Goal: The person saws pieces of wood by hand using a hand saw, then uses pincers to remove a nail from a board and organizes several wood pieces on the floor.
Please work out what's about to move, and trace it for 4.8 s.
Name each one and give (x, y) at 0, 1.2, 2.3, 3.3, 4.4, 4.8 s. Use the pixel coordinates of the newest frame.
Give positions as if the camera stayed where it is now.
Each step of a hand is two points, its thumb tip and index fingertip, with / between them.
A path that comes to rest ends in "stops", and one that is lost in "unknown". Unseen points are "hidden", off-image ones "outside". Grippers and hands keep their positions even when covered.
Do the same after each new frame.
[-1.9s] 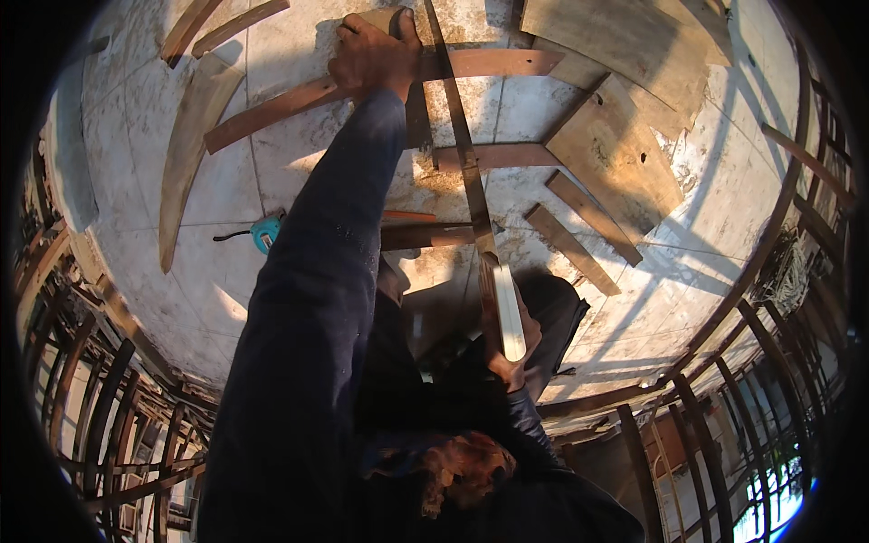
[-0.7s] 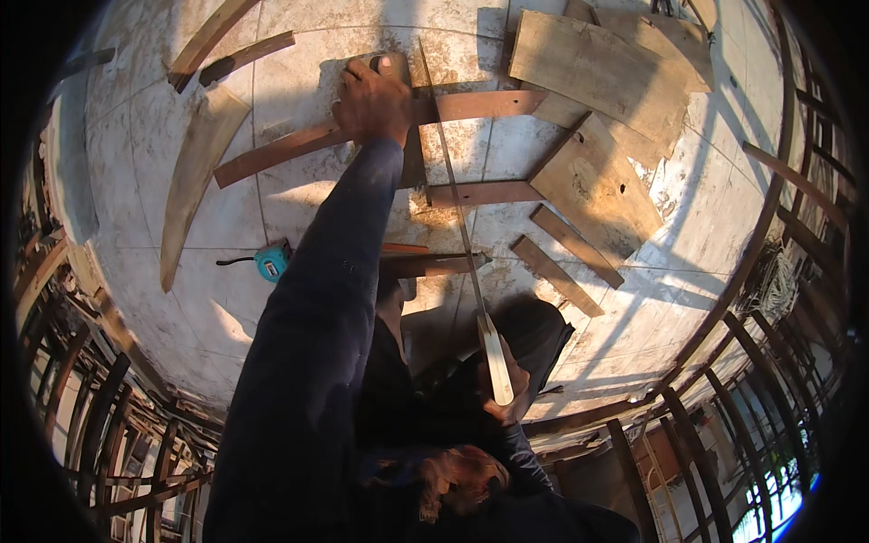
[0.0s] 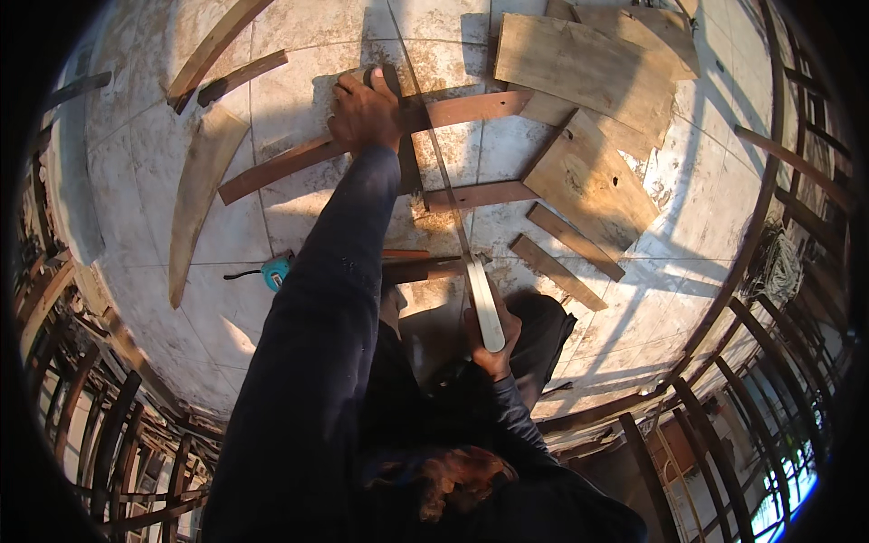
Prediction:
hand saw with pale handle: (448, 190) (589, 414) (610, 371) stops
long reddish wood strip: (326, 147) (318, 142) (318, 150) (257, 159) hidden hidden
reddish wood strip: (482, 195) (482, 195) (482, 195) (482, 195) (493, 180) (576, 152)
brown wood strip: (558, 271) (558, 271) (532, 256) (416, 220) hidden hidden
bundle of reddish wood strips: hidden hidden hidden hidden (209, 179) (220, 149)
left hand: (381, 68)/(353, 87) (387, 66)/(356, 81) (389, 67)/(356, 82) (148, 55)/(236, 7) (136, 117)/(175, 97) (153, 99)/(234, 43)
right hand: (473, 316)/(488, 284) (556, 420)/(580, 415) (541, 267)/(550, 246) outside (505, 186)/(501, 169) (567, 153)/(588, 103)

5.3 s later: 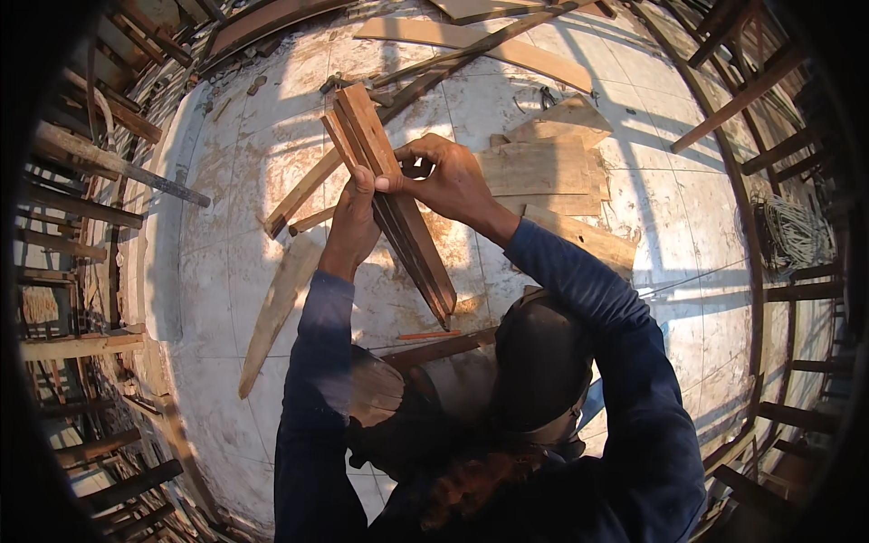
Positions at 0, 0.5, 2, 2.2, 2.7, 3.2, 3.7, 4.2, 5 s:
brown wood strip: (597, 307) (597, 307) (548, 225) (445, 182) hidden hidden hidden hidden hidden
dark reddish wood strip: (437, 350) (437, 350) (437, 350) (437, 350) (437, 350) (437, 350) (437, 350) (437, 350) (395, 333)
bundle of reddish wood strips: (390, 204) (365, 198) (382, 199) (405, 199) (404, 194) (494, 234) (491, 258) stops
left hand: (358, 164)/(393, 163) (331, 162)/(358, 165) (368, 169)/(369, 161) (396, 166)/(397, 155) (383, 168)/(396, 146) (418, 231)/(419, 208) (448, 484)/(480, 413) (358, 388)/(356, 382) (402, 334)/(406, 320)
right hand: (382, 190)/(397, 163) (524, 204)/(530, 185) (554, 240)/(555, 226) (453, 195)/(453, 176) (445, 217)/(428, 217) (512, 264)/(527, 244) (519, 284)/(527, 264) stops

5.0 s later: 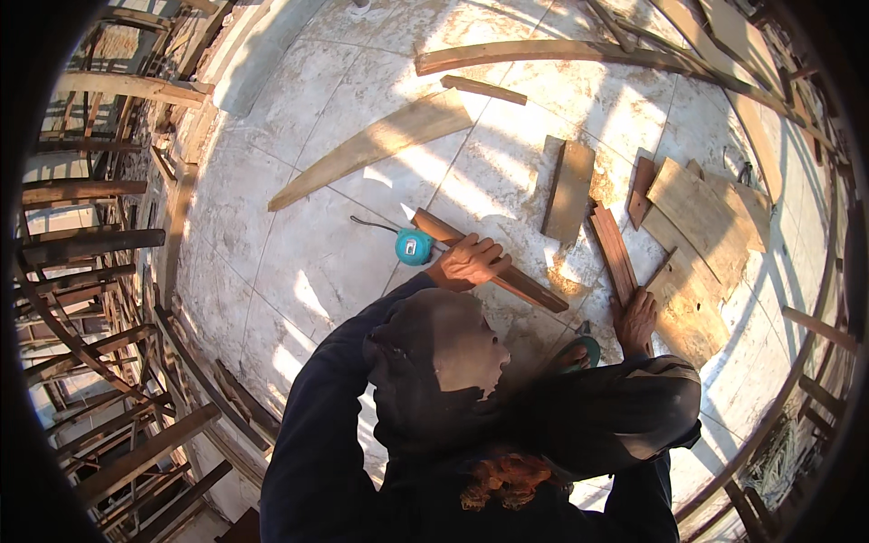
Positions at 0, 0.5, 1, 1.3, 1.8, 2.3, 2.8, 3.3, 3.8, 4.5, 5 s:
dark reddish wood strip: (489, 261) (478, 135) (557, 161) hidden hidden hidden hidden hidden hidden hidden hidden
bundle of reddish wood strips: (616, 261) (631, 252) (584, 183) (576, 201) (658, 253) (653, 335) (671, 258) (640, 287) (583, 178) (588, 189) (588, 189)
orange pencil: (513, 286) (513, 286) (513, 286) (513, 286) (518, 291) (443, 180) (396, 162) stops
short tan wood block: (569, 193) (569, 193) (569, 193) (569, 193) (569, 193) (569, 193) (569, 193) (538, 163) (498, 90) (520, 91) (520, 91)
left hand: (490, 264)/(506, 254) (486, 163)/(484, 144) (559, 189)/(573, 188) (567, 215)/(585, 212) (501, 298)/(524, 279) (418, 191)/(426, 182) (526, 193)/(559, 189) (558, 180)/(569, 172) (459, 127)/(454, 82) (644, 146)/(676, 98) (610, 212)/(646, 185)
right hand: (616, 298)/(639, 289) (623, 283)/(635, 271) (575, 212)/(594, 207) (563, 247)/(598, 223) (631, 305)/(663, 289) (624, 370)/(654, 361) (652, 316)/(682, 295) (627, 344)/(660, 318) (586, 228)/(607, 207) (623, 244)/(659, 246) (675, 327)/(670, 326)

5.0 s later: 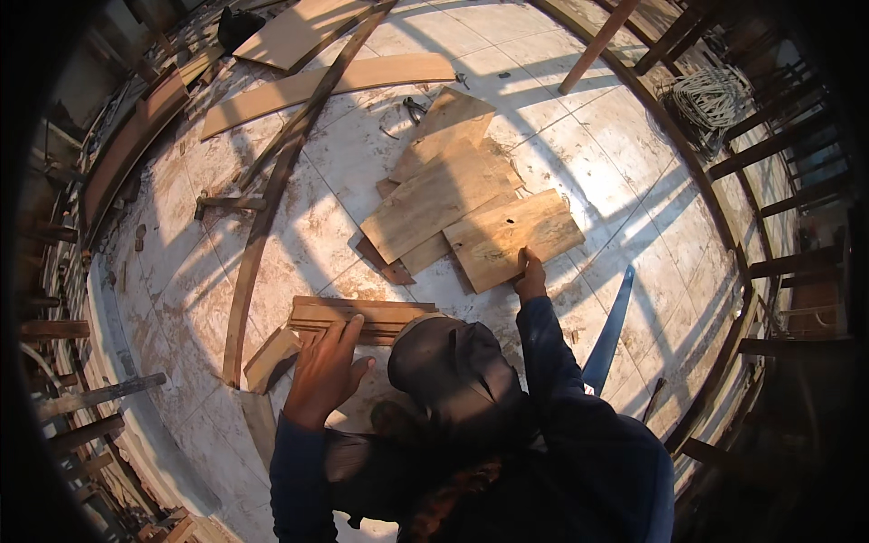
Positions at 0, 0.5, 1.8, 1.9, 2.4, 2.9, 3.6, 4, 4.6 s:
wide board with knot hole: (513, 240) (463, 195) (426, 199) stops
wide board with slanted end: (445, 130) (445, 130) (442, 132) (439, 128) (281, 141) (305, 266) (164, 325) (140, 395) (147, 326)
long black pincers with yellow bands: (413, 110) (413, 110) (413, 110) (413, 110) (413, 110) (413, 110) (422, 121) (423, 128) (386, 144)
left hand: (369, 366)/(358, 322) (371, 355)/(358, 314) (351, 376)/(331, 331) (353, 368)/(335, 323) (203, 282)/(226, 247) (271, 305)/(307, 290) (198, 350)/(209, 315) (173, 397)/(168, 361) (184, 340)/(205, 297)
right hand: (525, 248)/(525, 247) (484, 206)/(477, 204) (418, 140)/(422, 139) (420, 133)/(423, 132) (281, 171)/(289, 158) (277, 284)/(281, 269) (412, 140)/(431, 124) (418, 141)/(426, 140) (388, 182)/(394, 177)

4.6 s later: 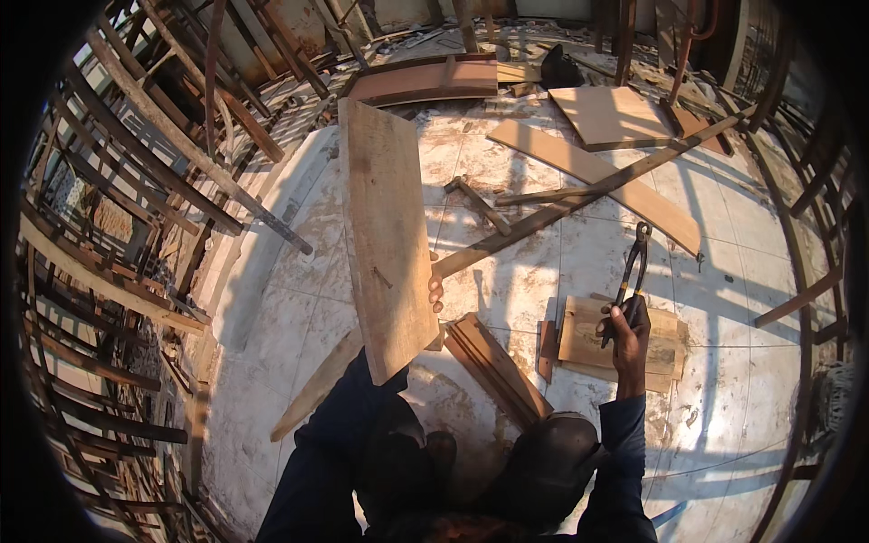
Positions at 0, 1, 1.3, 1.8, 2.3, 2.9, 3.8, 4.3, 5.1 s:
wide board with slanted end: (388, 233) (479, 275) (481, 272) (417, 245) (431, 245) (456, 255) (420, 251) (466, 262) (461, 263)
long black pincers with yellow bands: (631, 278) (497, 364) (497, 359) (430, 361) (442, 362) (474, 367) (427, 350) (480, 360) (478, 357)
bent metal nail: (382, 277) hidden hidden (403, 296) (413, 318) (415, 334) (394, 296) (436, 336) (434, 334)
left hand: (395, 267)/(437, 258) (467, 285)/(488, 300) (463, 286)/(485, 302) (417, 288)/(461, 293) (421, 289)/(471, 299) (424, 289)/(473, 301) (425, 284)/(469, 302) (422, 290)/(463, 292) (428, 287)/(456, 292)
right hand: (616, 308)/(620, 307) (546, 406)/(537, 387) (540, 394)/(534, 383) (452, 401)/(444, 404) (479, 404)/(465, 402) (510, 400)/(513, 391) (445, 394)/(444, 392) (506, 393)/(506, 401) (499, 389)/(502, 387)

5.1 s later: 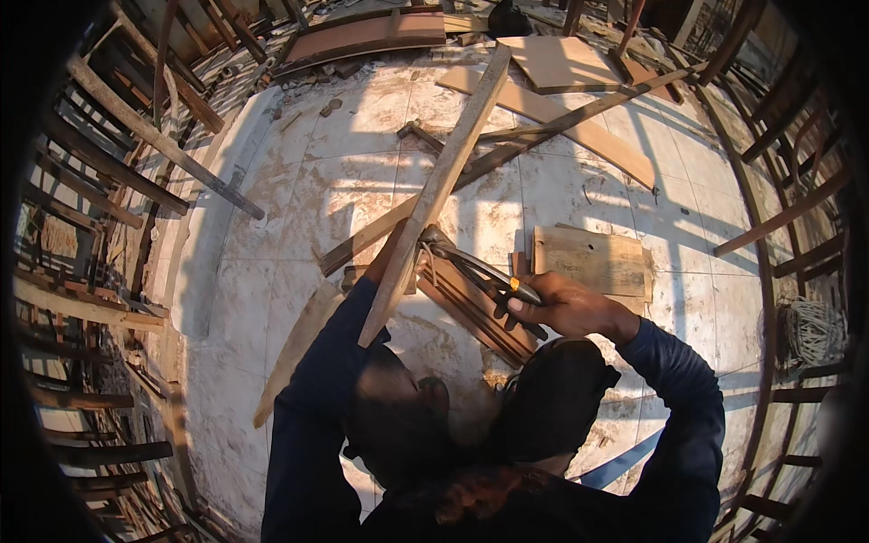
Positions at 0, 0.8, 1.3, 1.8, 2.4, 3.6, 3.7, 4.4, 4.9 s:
wide board with slanted end: (436, 194) (369, 180) (264, 235) (281, 208) (382, 184) hidden hidden hidden hidden
long black pincers with yellow bands: (482, 276) (486, 265) (468, 226) (557, 322) hidden (553, 342) (553, 342) hidden hidden
bent metal nail: (429, 261) (443, 207) hidden hidden hidden hidden hidden hidden hidden
left hand: (405, 222)/(432, 226) (372, 220)/(403, 215) (286, 234)/(311, 220) (298, 228)/(324, 216) (368, 196)/(383, 203) (438, 231)/(419, 216) (438, 231)/(420, 217) (459, 259)/(443, 239) (460, 268)/(449, 245)
right hand: (508, 307)/(504, 308) (510, 302)/(501, 303) (490, 250)/(480, 237) (560, 342)/(564, 336) (556, 274)/(540, 268) (558, 304)/(568, 306) (541, 317)/(552, 309) (498, 336)/(504, 307) (500, 340)/(504, 319)

